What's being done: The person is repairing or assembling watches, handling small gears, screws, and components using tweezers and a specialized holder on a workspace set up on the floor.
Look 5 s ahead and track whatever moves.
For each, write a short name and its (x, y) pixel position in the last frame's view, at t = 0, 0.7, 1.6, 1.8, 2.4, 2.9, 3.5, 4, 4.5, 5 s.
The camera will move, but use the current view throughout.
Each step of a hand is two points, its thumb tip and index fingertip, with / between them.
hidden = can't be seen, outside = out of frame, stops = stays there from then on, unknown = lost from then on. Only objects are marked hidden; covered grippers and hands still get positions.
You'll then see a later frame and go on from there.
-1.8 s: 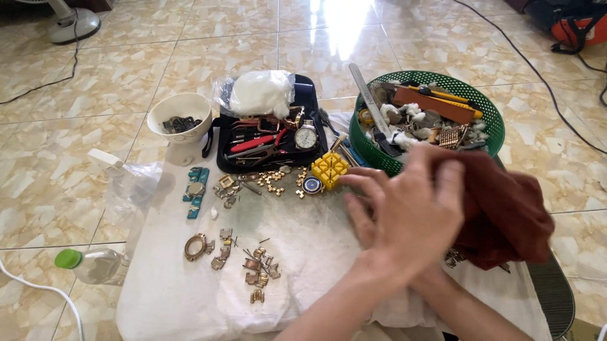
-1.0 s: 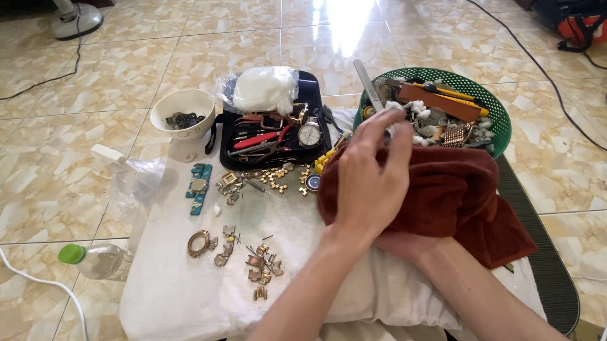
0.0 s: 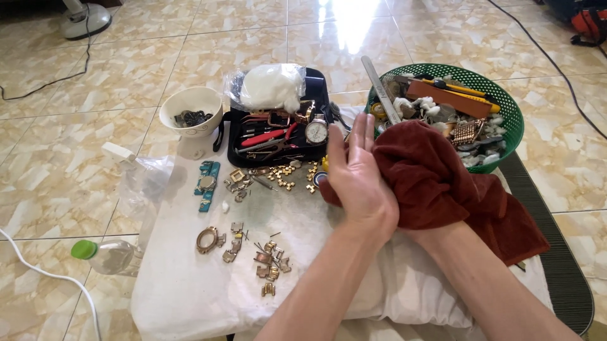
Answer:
maroon towel: (436, 188) (441, 192) (445, 192) (444, 192) (443, 197) (450, 188) (446, 200) (442, 197) (441, 186) (442, 196)
left hand: (329, 130)/(357, 109) (347, 131)/(368, 105) (337, 136)/(358, 113) (356, 145)/(366, 122) (360, 142)/(374, 110) (401, 175)/(402, 142) (399, 207)/(390, 186) (390, 185)/(383, 180) (386, 175)/(371, 175) (413, 196)/(380, 194)
right hand: (388, 220)/(384, 203) (389, 231)/(385, 214) (398, 242)/(393, 223) (400, 243)/(395, 225) (401, 241)/(396, 223) (396, 233)/(390, 216) (387, 213)/(381, 198) (388, 203)/(382, 188) (388, 201)/(380, 187) (394, 201)/(385, 187)

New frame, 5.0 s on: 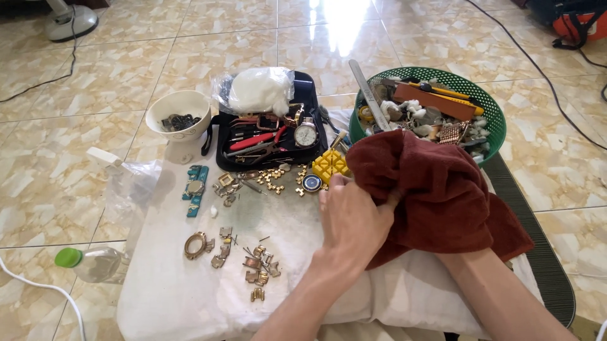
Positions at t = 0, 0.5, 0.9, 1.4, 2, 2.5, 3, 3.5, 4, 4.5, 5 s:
maroon towel: (434, 196) (432, 195) (436, 195) (434, 196) (438, 200) (432, 197) (522, 219) (553, 243) (509, 240) stops
left hand: (406, 196)/(373, 195) (396, 178)/(363, 194) (421, 206)/(376, 202) (404, 197)/(377, 187) (396, 203)/(369, 188) (398, 177)/(370, 182) (542, 291)/(513, 259) (514, 245)/(525, 239) (443, 210)/(453, 201) (388, 191)/(384, 178) (316, 195)/(311, 175)
right hand: (388, 202)/(379, 188) (387, 203)/(378, 189) (390, 204)/(379, 190) (391, 205)/(380, 192) (391, 202)/(379, 190) (369, 198)/(349, 178) (385, 173)/(361, 173) (388, 164)/(364, 172) (393, 141)/(368, 147) (360, 157)/(348, 162) (335, 179)/(335, 162)

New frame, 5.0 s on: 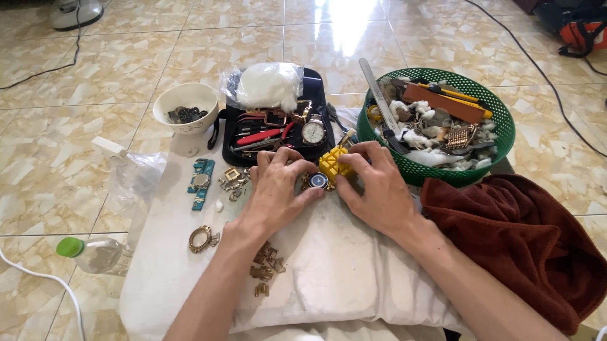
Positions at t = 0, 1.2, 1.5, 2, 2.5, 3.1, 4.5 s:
yellow watch band holder block: (334, 163) (315, 175) (316, 183) (316, 183) (316, 183) (316, 183) (328, 184)
gold watch case with blue dial: (318, 180) (251, 152) (256, 153) (261, 161) (294, 167) (296, 172) (295, 176)
left hand: (319, 194)/(315, 174) (253, 149)/(250, 146) (256, 153)/(257, 145) (276, 158)/(272, 149) (309, 167)/(311, 159) (311, 172)/(311, 165) (311, 173)/(312, 170)
right hand: (339, 178)/(340, 160) (300, 192)/(302, 191) (273, 189)/(284, 184) (293, 171)/(292, 167) (330, 163)/(323, 155) (327, 170)/(323, 149) (331, 206)/(310, 159)

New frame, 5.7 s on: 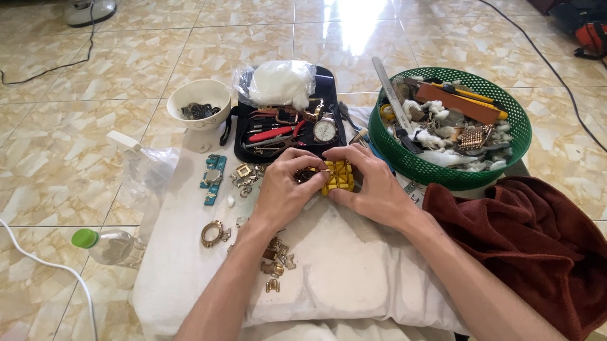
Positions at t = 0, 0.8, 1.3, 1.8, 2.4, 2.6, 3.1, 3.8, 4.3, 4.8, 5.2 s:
yellow watch band holder block: (338, 177) (341, 171) (325, 124) (295, 111) stops
gold watch case with blue dial: (306, 174) (302, 169) (305, 172) (286, 162) (274, 162) (275, 162) (290, 164) stops
left hand: (327, 176)/(326, 170) (319, 167)/(321, 163) (320, 167)/(321, 164) (300, 153)/(298, 149) (289, 151)/(286, 147) (289, 151)/(286, 147) (299, 159)/(300, 154) (301, 160)/(302, 155) (302, 162)/(303, 157) (299, 159)/(299, 153) (299, 158)/(298, 153)
right hand: (329, 197)/(326, 156) (333, 187)/(332, 152) (322, 135)/(323, 117) (317, 133)/(305, 115) (313, 161)/(309, 154) (312, 160)/(310, 155) (313, 157)/(311, 152) (315, 160)/(312, 156) stops

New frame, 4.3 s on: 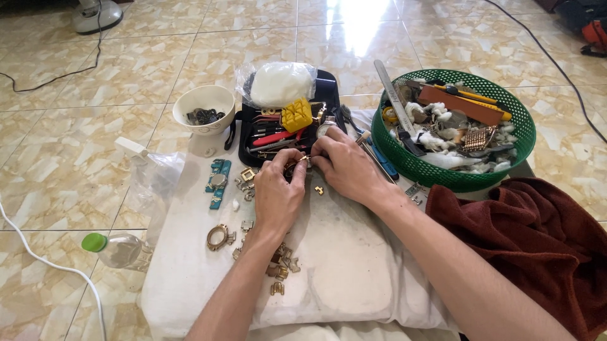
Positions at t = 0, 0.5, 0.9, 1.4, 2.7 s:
gold watch case with blue dial: (292, 168) (288, 166) (288, 167) (292, 168) (327, 179)
left hand: (304, 164)/(305, 160) (300, 162)/(301, 156) (300, 161)/(299, 155) (305, 163)/(304, 158) (340, 181)/(340, 175)
right hand: (315, 160)/(316, 157) (316, 160)/(316, 157) (315, 159)/(318, 157) (326, 154)/(326, 149) (348, 173)/(340, 165)

